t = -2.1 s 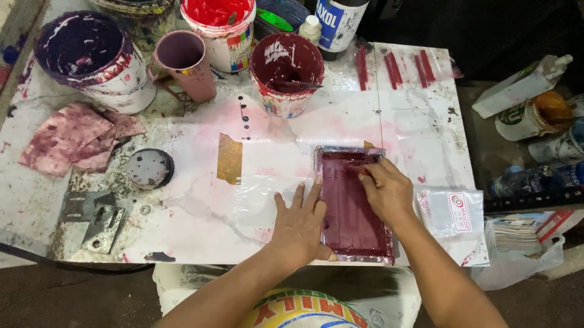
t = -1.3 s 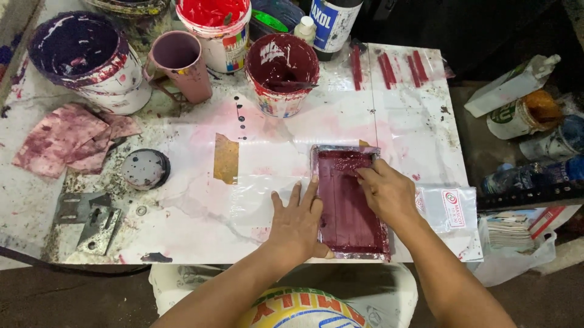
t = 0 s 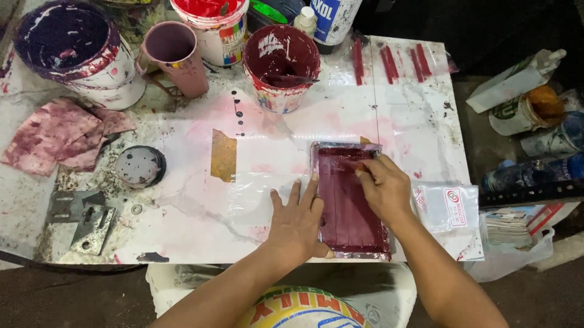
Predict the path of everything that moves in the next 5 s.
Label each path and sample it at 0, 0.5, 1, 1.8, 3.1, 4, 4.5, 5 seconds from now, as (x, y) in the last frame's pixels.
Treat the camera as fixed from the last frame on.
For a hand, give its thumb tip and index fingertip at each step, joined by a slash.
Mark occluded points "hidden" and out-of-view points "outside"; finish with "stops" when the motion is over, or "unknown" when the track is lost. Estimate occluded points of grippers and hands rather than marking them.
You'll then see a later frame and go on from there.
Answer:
small orange ink-stained squeegee: (352, 165) (353, 168) (347, 173) (368, 223) (352, 251) (357, 251) stops
left hand: (327, 252)/(316, 208) (327, 253)/(317, 209) (325, 251)/(316, 207) (329, 254)/(318, 206) (330, 255)/(316, 205) (337, 236)/(314, 219) (320, 210)/(314, 202) (321, 205)/(313, 200)
right hand: (359, 170)/(360, 167) (359, 174)/(360, 170) (354, 178)/(353, 179) (371, 222)/(367, 212) (359, 257)/(355, 248) (398, 234)/(394, 224) (389, 208)/(387, 215) (386, 206)/(388, 213)

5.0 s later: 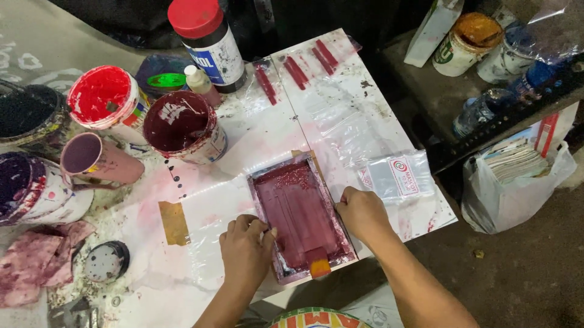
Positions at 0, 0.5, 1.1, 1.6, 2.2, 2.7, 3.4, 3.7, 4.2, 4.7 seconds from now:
small screen-printing frame with maroon ink: (300, 217) (303, 217) (304, 216) (305, 217) (303, 216) (303, 216) (304, 216) (303, 215) (303, 214) (260, 226)
small orange ink-stained squeegee: (318, 262) (318, 262) (318, 262) (318, 262) (318, 262) (318, 262) (318, 262) (318, 262) (316, 267) (274, 278)
left hand: (273, 231)/(266, 230) (268, 228)/(257, 231) (269, 228)/(262, 236) (270, 232)/(262, 235) (266, 236)/(261, 242) (275, 244)/(267, 251) (273, 244)/(268, 246) (272, 242)/(266, 243) (269, 242)/(265, 245) (229, 253)/(222, 268)

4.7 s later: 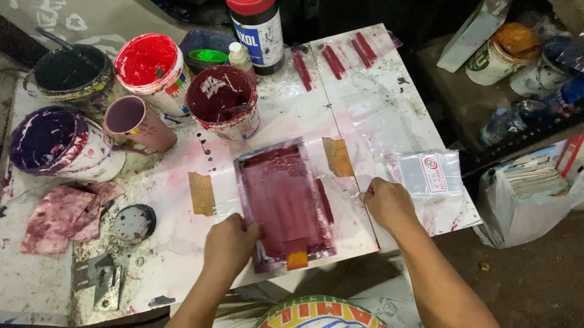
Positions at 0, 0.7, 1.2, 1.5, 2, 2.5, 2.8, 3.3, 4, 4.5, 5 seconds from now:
small screen-printing frame with maroon ink: (285, 205) (277, 211) (281, 213) (277, 213) (279, 213) (276, 214) (276, 215) (285, 212) (287, 211) (291, 209) (286, 214)
left hand: (254, 227)/(246, 240) (245, 233)/(236, 246) (251, 234)/(243, 240) (246, 236)/(240, 240) (248, 235)/(241, 239) (245, 236)/(239, 240) (245, 237)/(240, 241) (255, 234)/(249, 237) (259, 232)/(251, 242) (263, 231)/(254, 241) (258, 235)/(248, 245)
right hand: (366, 193)/(372, 198) (370, 189)/(370, 202) (364, 205)/(357, 197) (361, 208)/(358, 199) (354, 191)/(356, 180) (357, 199)/(352, 190) (364, 198)/(358, 188) (362, 204)/(357, 194) (343, 258)/(342, 251) (339, 263)/(339, 256) (338, 265)/(338, 256)

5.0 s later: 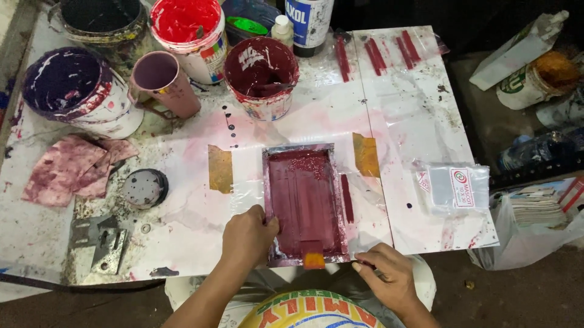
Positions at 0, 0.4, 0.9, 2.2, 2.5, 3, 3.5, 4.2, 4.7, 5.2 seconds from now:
left hand: (273, 220)/(261, 229) (279, 218)/(266, 227) (279, 218)/(266, 227) (279, 219)/(268, 227) (279, 219)/(267, 228) (279, 219)/(266, 228) (278, 220)/(266, 228) (277, 220)/(265, 229) (280, 219)/(266, 229) (274, 217)/(259, 204)
right hand: (355, 264)/(356, 255) (356, 262)/(356, 255) (356, 262)/(355, 255) (355, 261)/(355, 255) (356, 260)/(355, 255) (354, 260)/(354, 255) (355, 260)/(353, 255) (354, 260)/(354, 255) (355, 260)/(353, 255) (366, 254)/(363, 248)

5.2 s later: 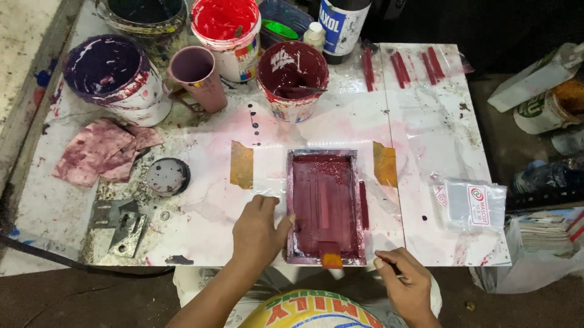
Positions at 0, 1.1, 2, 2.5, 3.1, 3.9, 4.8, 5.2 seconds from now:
small orange ink-stained squeegee: (330, 256) (330, 256) (320, 163) (319, 205) (329, 194) (323, 166) (306, 167) (299, 160)
left hand: (290, 216)/(277, 202) (306, 263)/(294, 202) (305, 259)/(295, 205) (298, 256)/(293, 205) stops
right hand: (379, 261)/(375, 255) (325, 277)/(331, 250) (320, 164)/(322, 163) (322, 207)/(329, 211) (329, 199)/(330, 193) (328, 167)/(328, 162) (314, 170)/(314, 167) (302, 162)/(305, 166)

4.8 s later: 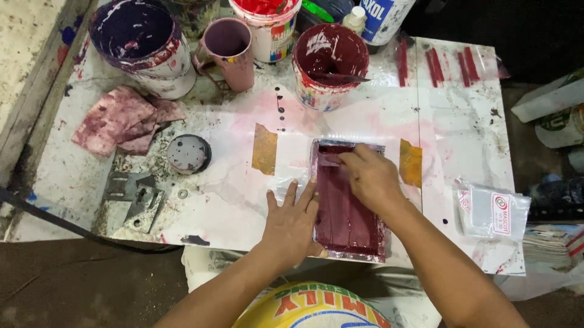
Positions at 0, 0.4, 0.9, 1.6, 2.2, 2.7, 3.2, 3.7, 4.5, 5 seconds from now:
small orange ink-stained squeegee: (332, 159) (325, 151) (350, 243) (349, 194) (365, 174) (358, 168) (355, 164) (334, 173) (363, 167) (360, 168)
right hand: (343, 163)/(343, 160) (330, 154)/(333, 158) (354, 250)/(352, 249) (365, 198)/(361, 207) (371, 181)/(373, 175) (364, 172)/(366, 170) (363, 169)/(363, 165) (338, 175)/(341, 176) (370, 172)/(370, 167) (366, 173)/(367, 169)

